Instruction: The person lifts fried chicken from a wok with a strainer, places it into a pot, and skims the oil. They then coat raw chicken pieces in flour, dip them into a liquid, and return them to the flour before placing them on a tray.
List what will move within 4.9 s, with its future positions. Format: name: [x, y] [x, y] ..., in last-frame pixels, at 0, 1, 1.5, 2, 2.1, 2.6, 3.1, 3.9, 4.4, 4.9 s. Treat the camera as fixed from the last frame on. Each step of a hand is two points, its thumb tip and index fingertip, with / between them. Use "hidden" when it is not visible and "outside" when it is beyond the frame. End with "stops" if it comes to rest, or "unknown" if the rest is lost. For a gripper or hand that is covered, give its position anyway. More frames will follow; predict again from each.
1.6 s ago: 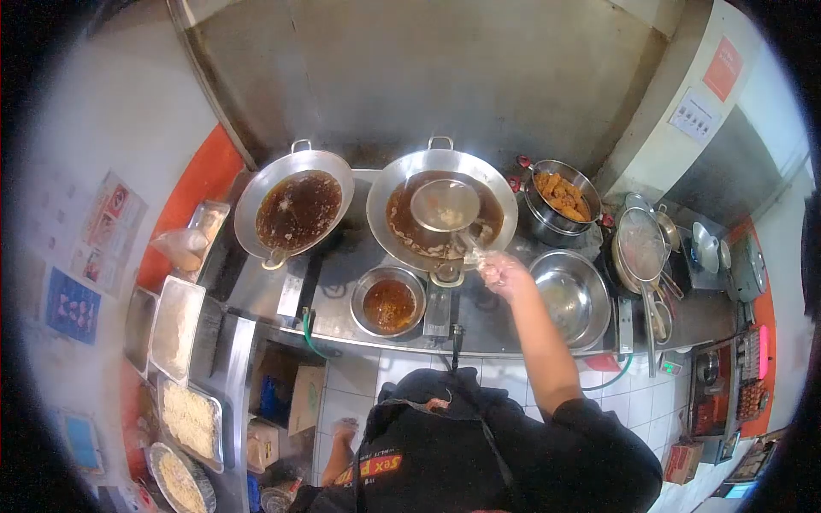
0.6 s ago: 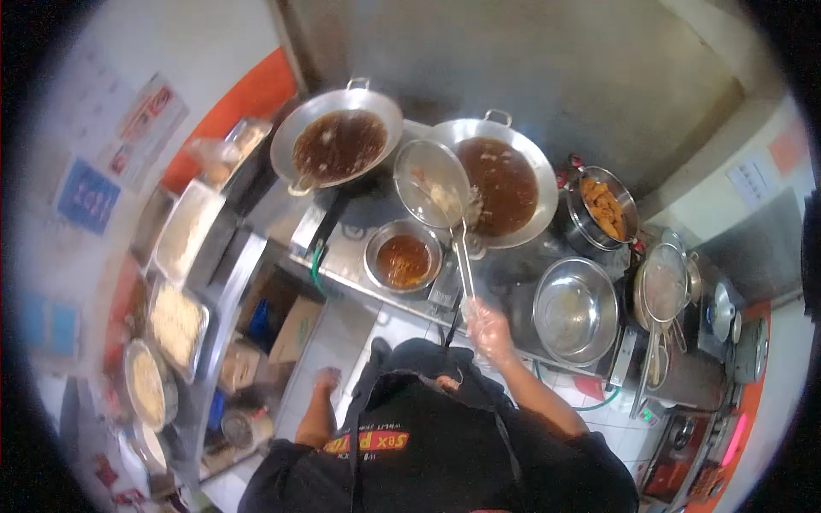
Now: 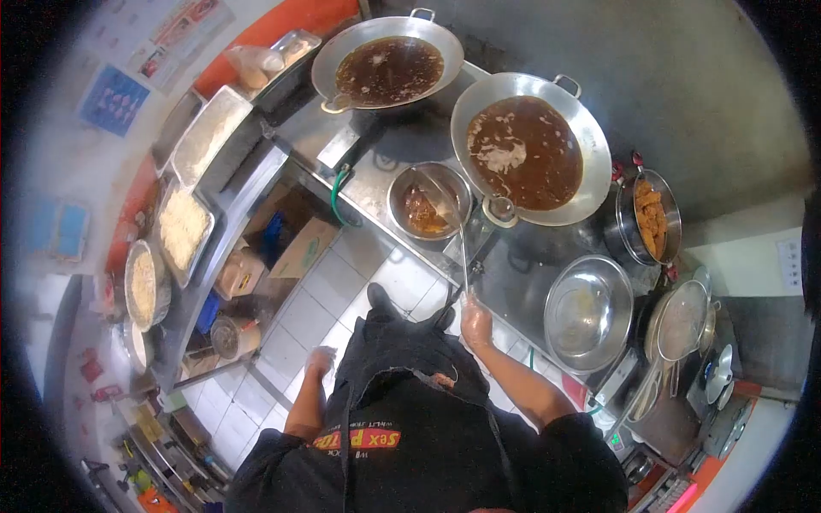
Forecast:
long-handled mesh strainer: [437, 201] [437, 182] stops
left hand: [330, 353]/[335, 350] [238, 389]/[238, 382] [144, 335]/[139, 327] [149, 303]/[146, 299] [148, 305]/[148, 302] [134, 297]/[139, 293] [139, 302]/[143, 296] [139, 311]/[131, 302] stops
right hand: [463, 302]/[466, 293] [322, 281]/[334, 261] [145, 284]/[148, 268] [162, 273]/[165, 272] [160, 282]/[164, 280] [138, 272]/[140, 277] [140, 277]/[143, 280] [140, 290]/[139, 269] [138, 276]/[136, 260] [155, 273]/[156, 265]

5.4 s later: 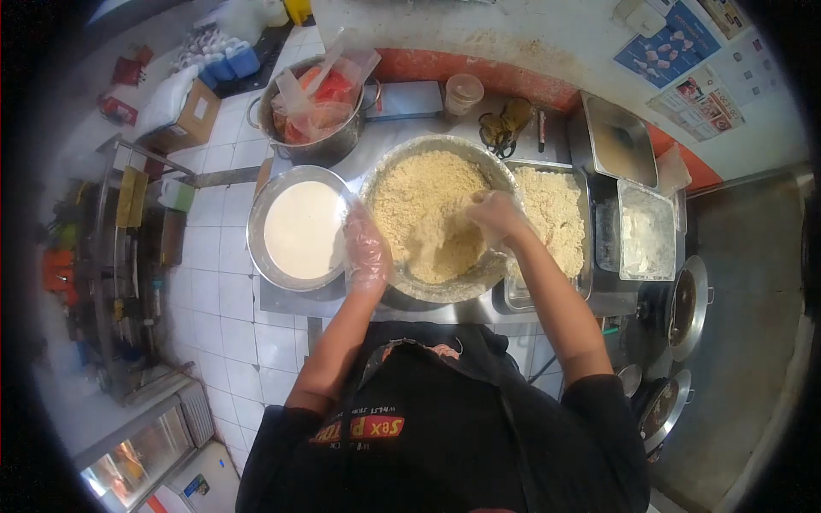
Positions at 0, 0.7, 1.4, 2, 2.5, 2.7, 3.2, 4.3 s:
batter-coated chicken piece: [458, 215] [442, 223] [442, 238] [442, 244] [454, 243] [464, 230] [438, 231] [449, 226]
left hand: [371, 233]/[351, 203] [416, 196]/[404, 170] [425, 242]/[431, 213] [422, 246]/[432, 220] [393, 248]/[403, 211] [390, 247]/[397, 211] [423, 249]/[421, 250] [432, 244]/[435, 219]
right hand: [469, 213]/[474, 208] [466, 193]/[472, 174] [447, 256]/[448, 209] [456, 252]/[460, 238] [456, 241]/[463, 232] [468, 226]/[476, 223] [460, 260]/[468, 251] [437, 205]/[459, 179]

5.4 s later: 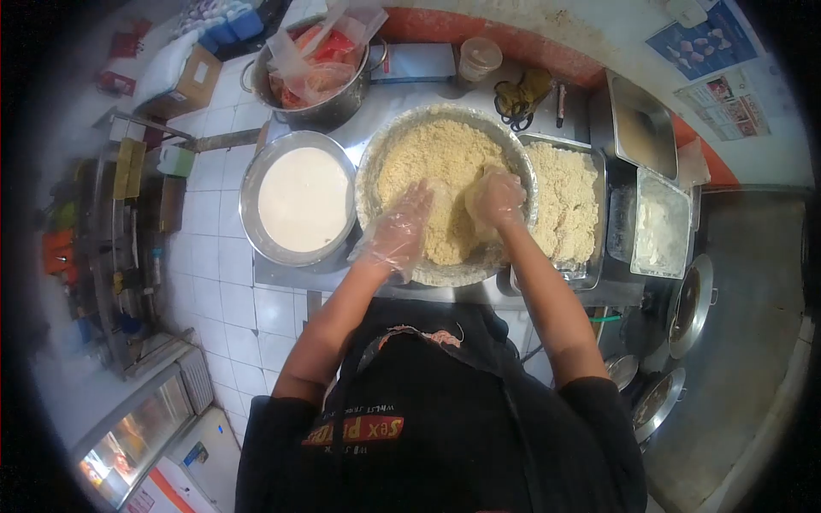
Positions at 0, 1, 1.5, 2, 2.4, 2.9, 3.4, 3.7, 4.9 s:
batter-coated chicken piece: [476, 203] [474, 172] [585, 241] [540, 263] stops
clear plastic bag: [300, 72] [300, 72] [300, 72] [300, 72] [300, 72] [305, 53] [306, 35] [423, 73] [380, 225]
marinated raw chicken piece: hidden hidden hidden hidden hidden hidden [318, 52] [437, 102] [392, 191]
left hand: [415, 229]/[432, 193] [396, 225]/[407, 185] [399, 226]/[416, 187] [402, 223]/[417, 182] [395, 207]/[408, 160] [342, 56]/[342, 21] [267, 28]/[274, 22] [370, 60]/[406, 46] [410, 248]/[420, 214]
right hand: [482, 190]/[490, 184] [496, 172]/[501, 157] [591, 245]/[603, 228] [558, 268]/[562, 261] [564, 264]/[565, 264] [591, 271]/[591, 265] [580, 239]/[580, 226] [493, 172]/[437, 177] [410, 202]/[381, 199]

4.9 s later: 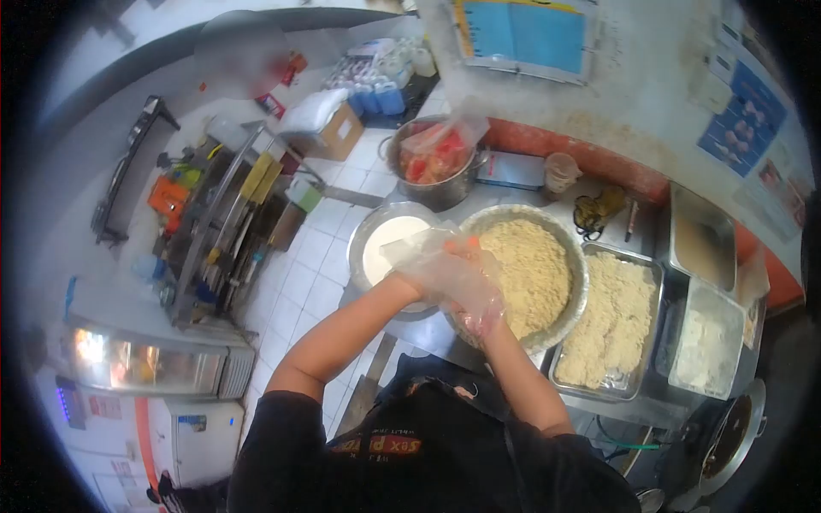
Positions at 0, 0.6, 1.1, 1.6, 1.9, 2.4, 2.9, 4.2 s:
clear plastic bag: [443, 267] [266, 255] [322, 207] [353, 222] stops
marinated raw chicken piece: [462, 254] [285, 253] [254, 198] [291, 188] [313, 195] [373, 254] [383, 249] [371, 240]
left hand: [460, 292]/[476, 273] [260, 254]/[268, 235] [254, 202]/[251, 198] [281, 180]/[288, 182] [303, 191]/[312, 191] [368, 264]/[369, 260] [379, 257]/[384, 249] [362, 254]/[359, 241]
right hand: [475, 269]/[455, 262] [323, 258]/[319, 257] [332, 226]/[326, 226] [339, 202]/[330, 205] [317, 192]/[324, 191] [362, 251]/[376, 245] [376, 253]/[388, 250] [375, 246]/[384, 243]

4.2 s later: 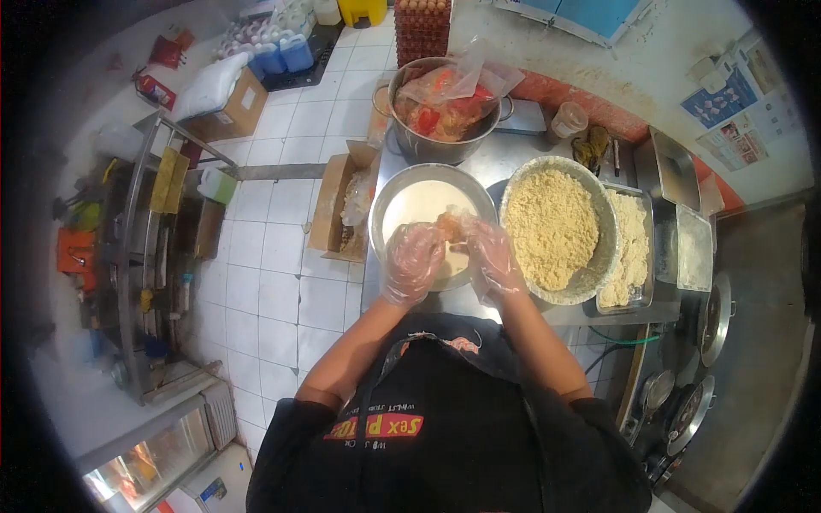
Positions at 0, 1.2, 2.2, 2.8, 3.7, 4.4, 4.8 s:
left hand: [437, 247]/[436, 232] [448, 233]/[446, 219] [445, 234]/[447, 215] [436, 233]/[437, 213] [423, 242]/[434, 229] [427, 228]/[431, 229] [428, 224]/[436, 214]
right hand: [460, 234]/[460, 226] [454, 232]/[456, 210] [446, 238]/[444, 225] [449, 234]/[445, 219] [465, 232]/[464, 230] [464, 225]/[464, 229] [472, 215]/[463, 214]

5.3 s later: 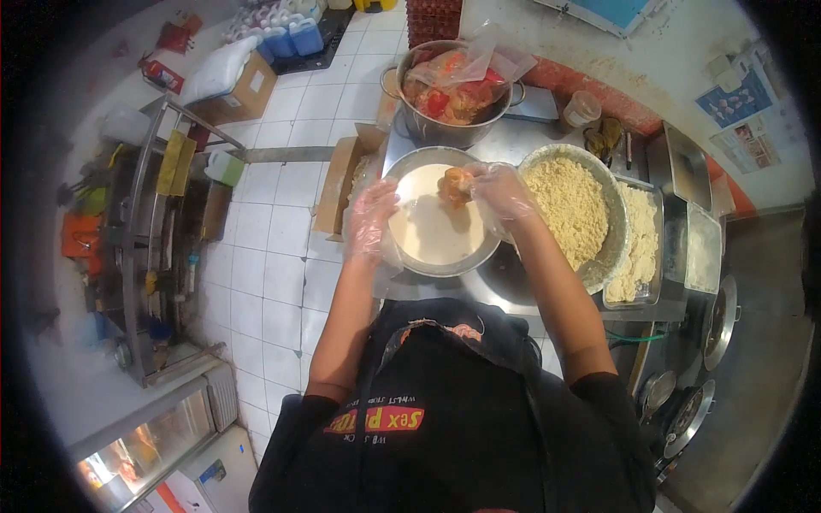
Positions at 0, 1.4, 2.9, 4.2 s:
marinated raw chicken piece: [455, 187] [442, 202] [437, 186] [569, 205]
left hand: [398, 197]/[391, 185] [332, 236]/[331, 226] [343, 230]/[342, 221] [554, 192]/[540, 183]
right hand: [462, 185]/[459, 180] [446, 182]/[457, 180] [443, 173]/[454, 172] [585, 180]/[589, 175]

